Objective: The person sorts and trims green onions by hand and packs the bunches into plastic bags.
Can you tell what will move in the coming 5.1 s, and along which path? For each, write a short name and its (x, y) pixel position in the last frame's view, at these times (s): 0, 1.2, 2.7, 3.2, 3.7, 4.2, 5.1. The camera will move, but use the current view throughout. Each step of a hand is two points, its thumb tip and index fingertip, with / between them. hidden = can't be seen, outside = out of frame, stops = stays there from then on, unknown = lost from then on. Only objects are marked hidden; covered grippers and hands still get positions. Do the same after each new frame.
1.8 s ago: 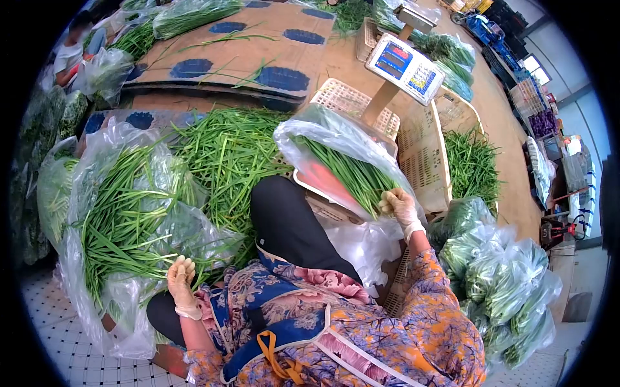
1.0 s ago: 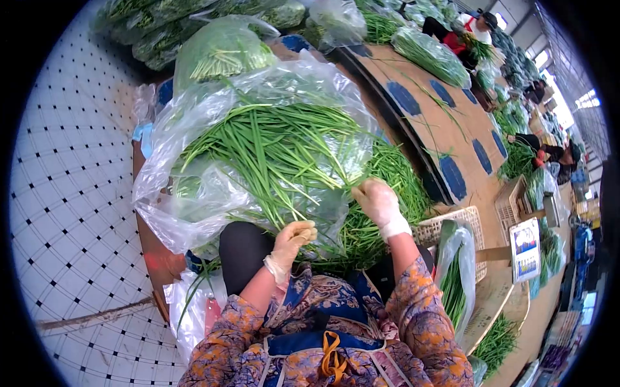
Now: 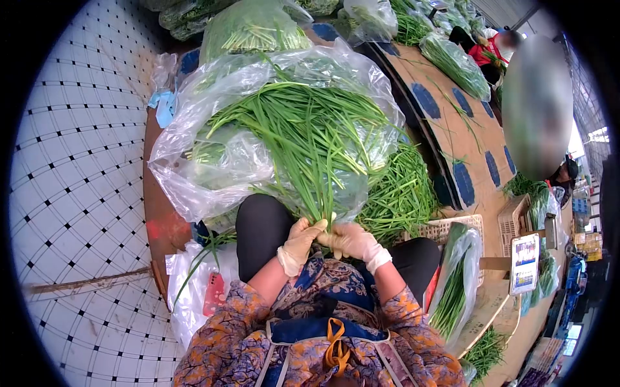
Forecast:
bunch of green onions: (315, 184) (305, 184) (278, 157) (296, 173) (315, 192) (306, 188) (472, 228)
left hand: (323, 221)/(329, 219) (323, 222)/(333, 212) (300, 190)/(304, 186) (314, 203)/(316, 195) (337, 239)/(339, 228) (332, 234)/(332, 223) (423, 282)/(440, 256)
right hand: (323, 238)/(332, 244) (328, 236)/(329, 233) (367, 212)/(367, 211) (320, 231)/(329, 230) (364, 223)/(359, 222) (393, 222)/(391, 218) (451, 279)/(466, 261)

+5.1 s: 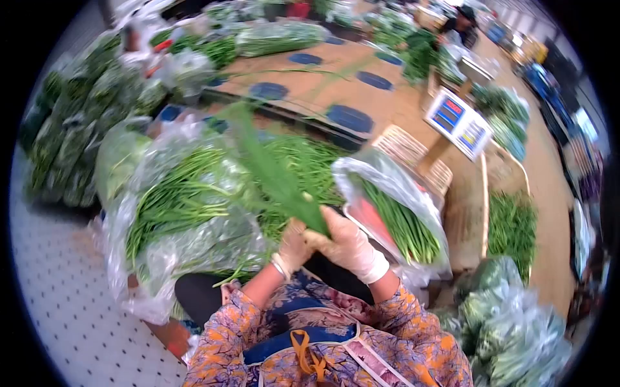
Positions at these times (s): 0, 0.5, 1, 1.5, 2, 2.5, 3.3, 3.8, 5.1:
clear plastic bag of green onions: (395, 215) (395, 207) (397, 209) (412, 205) (401, 197) (395, 183) (387, 199) (387, 218) (543, 372)
bunch of green onions: (281, 179) (396, 210) hidden hidden hidden hidden hidden hidden hidden
left hand: (329, 245)/(321, 212) (351, 158)/(350, 157) (368, 176)/(357, 131) (358, 138)/(357, 132) (325, 76)/(315, 73) (453, 202)/(447, 200) (419, 201)/(426, 208) (409, 202)/(408, 193) (245, 254)/(262, 264)
right hand: (309, 234)/(311, 206) (410, 234)/(416, 217) (441, 238)/(454, 226) (489, 235)/(481, 238) (517, 195)/(504, 170) (471, 203)/(470, 165) (425, 224)/(422, 214) (400, 242)/(419, 221) unknown

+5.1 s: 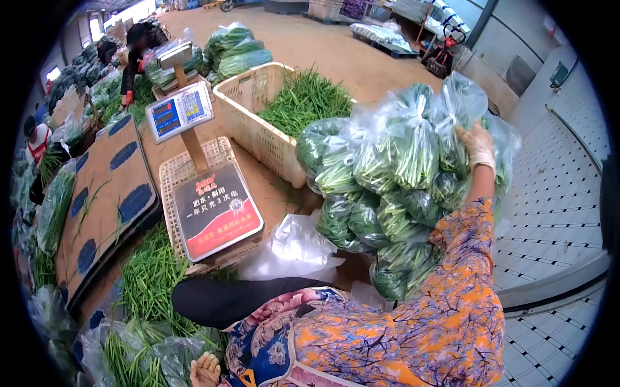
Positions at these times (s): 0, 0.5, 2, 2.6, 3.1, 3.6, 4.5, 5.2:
empty clear plastic bag: hidden (284, 241) (272, 250) (228, 276) (179, 280) (137, 358) outside (140, 366)
left hand: (194, 362)/(208, 353) (192, 367)/(205, 357) (211, 370)/(215, 360) (228, 316)/(247, 309) (208, 307)/(214, 302) outside/(137, 377) outside (144, 350)/(142, 345)
right hand: (457, 129)/(477, 122) (287, 254)/(291, 250) (290, 252)/(290, 245) (251, 268)/(242, 265) (261, 279)/(254, 273) (193, 282)/(190, 290) (152, 349)/(160, 356) (136, 332)/(143, 327)

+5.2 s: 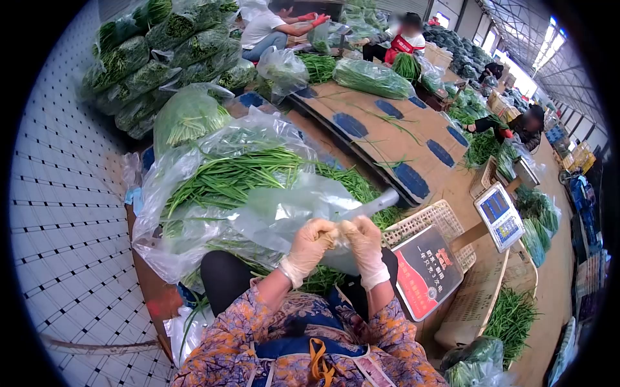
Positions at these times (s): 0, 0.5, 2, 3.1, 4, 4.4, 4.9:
empty clear plastic bag: (305, 213) (341, 231) (380, 221) (416, 260) (402, 263) stops
bunch of green onions: hidden hidden hidden hidden (237, 217) (234, 228) (236, 237)
left hand: (331, 227)/(333, 224) (321, 220)/(326, 219) (328, 158)/(350, 155) (403, 293)/(404, 288) (260, 236)/(268, 233) (262, 251)/(267, 246) (262, 256)/(271, 254)
right hand: (349, 221)/(353, 229) (347, 239)/(346, 227) (431, 261)/(428, 250) (409, 279)/(411, 270) (263, 244)/(267, 237) (264, 260)/(269, 257) (299, 241)/(297, 244)

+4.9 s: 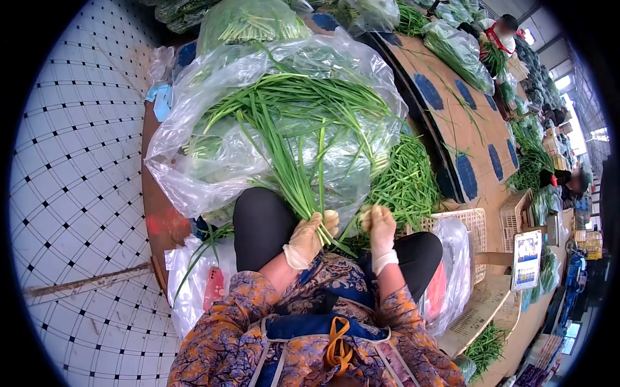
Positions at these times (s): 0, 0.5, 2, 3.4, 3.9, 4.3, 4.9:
bunch of green onions: (293, 179) (298, 184) (310, 171) (330, 181) (339, 181) (330, 190) (267, 159)
left hand: (319, 213)/(331, 213) (328, 219)/(341, 216) (332, 225)/(334, 216) (340, 225)/(340, 218) (335, 225)/(344, 213) (338, 223)/(348, 221) (317, 174)/(325, 168)
right hand: (367, 208)/(361, 210) (341, 213)/(336, 213) (314, 211)/(327, 208) (337, 203)/(344, 202) (340, 221)/(341, 216) (408, 211)/(400, 208) (369, 151)/(370, 139)

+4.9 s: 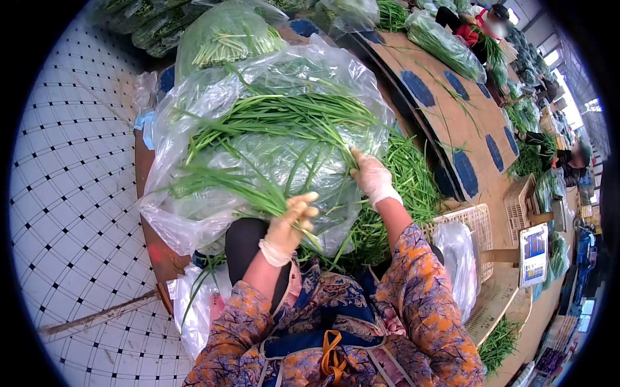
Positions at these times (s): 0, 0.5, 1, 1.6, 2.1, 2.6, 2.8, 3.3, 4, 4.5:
bunch of green onions: (247, 192) (229, 171) (207, 134) (207, 129) (211, 139) (210, 134) (205, 142) (269, 221) (272, 241) (254, 239)
large clear plastic sack of green onions: (266, 150) (266, 150) (274, 133) (264, 150) stops
handful of untrimmed green onions: hidden hidden (312, 97) (303, 110) (298, 154) stops
left hand: (299, 203)/(309, 194) (275, 174)/(285, 171) (248, 126)/(246, 122) (247, 121)/(248, 117) (254, 135)/(256, 132) (250, 126)/(256, 124) (246, 132)/(254, 129) (308, 239)/(317, 227) (307, 261)/(320, 262) (286, 251)/(298, 251)
right hand: (355, 167)/(356, 153) (391, 213)/(399, 200) (362, 65)/(371, 48) (333, 123)/(348, 93) (328, 138)/(329, 128) (339, 97)/(344, 95) (353, 120)/(356, 121) (337, 254)/(338, 243) (352, 238)/(336, 239) (407, 224)/(407, 216)

